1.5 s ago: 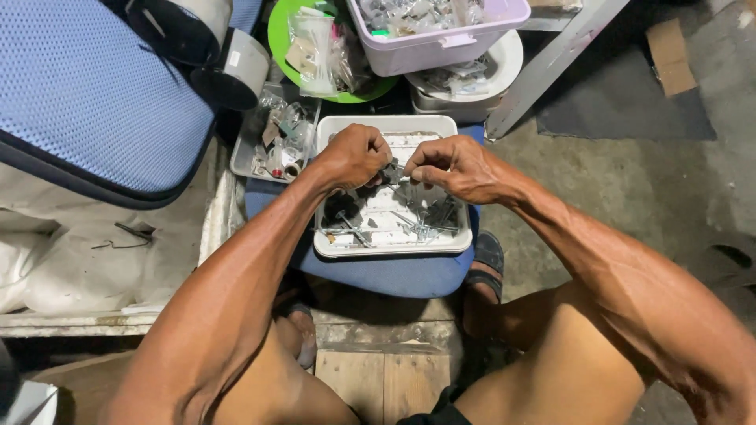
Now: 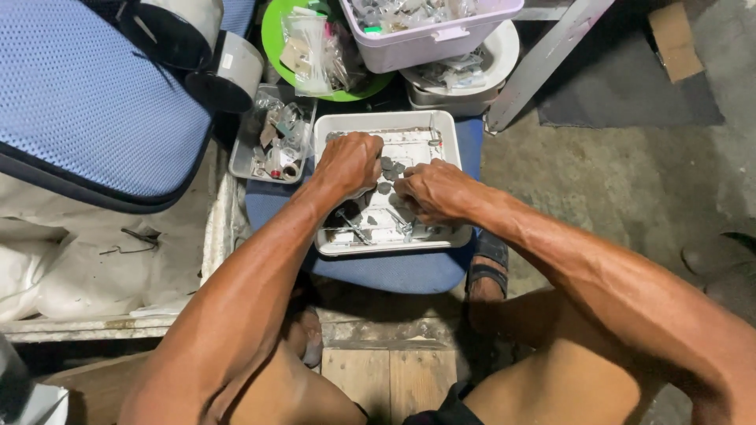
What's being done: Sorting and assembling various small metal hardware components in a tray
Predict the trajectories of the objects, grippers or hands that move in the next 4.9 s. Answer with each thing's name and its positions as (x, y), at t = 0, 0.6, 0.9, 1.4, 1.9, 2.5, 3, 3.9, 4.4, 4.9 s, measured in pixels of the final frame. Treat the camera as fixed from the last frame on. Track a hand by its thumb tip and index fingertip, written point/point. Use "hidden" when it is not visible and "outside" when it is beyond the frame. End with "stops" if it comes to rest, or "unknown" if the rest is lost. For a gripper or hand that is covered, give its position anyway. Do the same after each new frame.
silver roofing nail: hidden (400, 186) (398, 188) (399, 183) (406, 174) (433, 134) (433, 134) hidden hidden hidden
dark gray rubber washer: hidden hidden hidden hidden hidden hidden hidden (383, 161) (387, 148) (408, 159)
left hand: (373, 167)/(371, 169) (362, 170)/(365, 177) (370, 162)/(372, 168) (384, 161)/(385, 162) (390, 160)/(397, 160) (383, 169)/(376, 162) (365, 177)/(370, 168) (374, 167)/(376, 167) (385, 157)/(381, 157) (406, 157)/(404, 164)
right hand: (416, 206)/(411, 204) (406, 187)/(408, 191) (404, 188)/(408, 187) (407, 177)/(406, 173) (418, 169)/(419, 161) (402, 197)/(407, 178) (400, 196)/(394, 177) (403, 159)/(399, 143) (406, 163)/(407, 146) (413, 170)/(420, 150)

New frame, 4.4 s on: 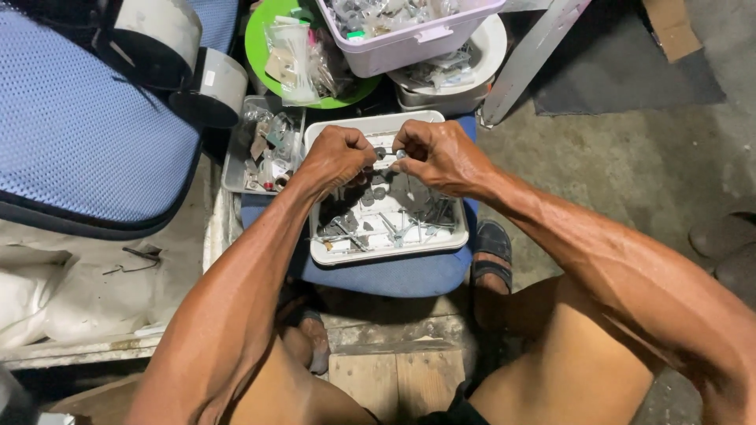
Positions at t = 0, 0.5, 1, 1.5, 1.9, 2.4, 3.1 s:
silver roofing nail: (399, 156) (407, 161) (417, 147) (426, 135) (426, 135) hidden hidden
dark gray rubber washer: (379, 152) (401, 163) hidden hidden hidden hidden hidden
dark gray rubber washer: hidden hidden hidden hidden hidden (373, 153) (388, 147)
left hand: (377, 161)/(373, 162) (398, 161)/(396, 167) (394, 167)/(390, 157) (369, 177)/(370, 176) (360, 170)/(358, 172) (367, 152)/(368, 151) (385, 146)/(380, 147)
right hand: (398, 167)/(398, 150) (407, 173)/(411, 153) (428, 165)/(423, 142) (414, 218)/(407, 213) (406, 200)/(404, 192) (402, 155)/(400, 146) (407, 151)/(410, 151)

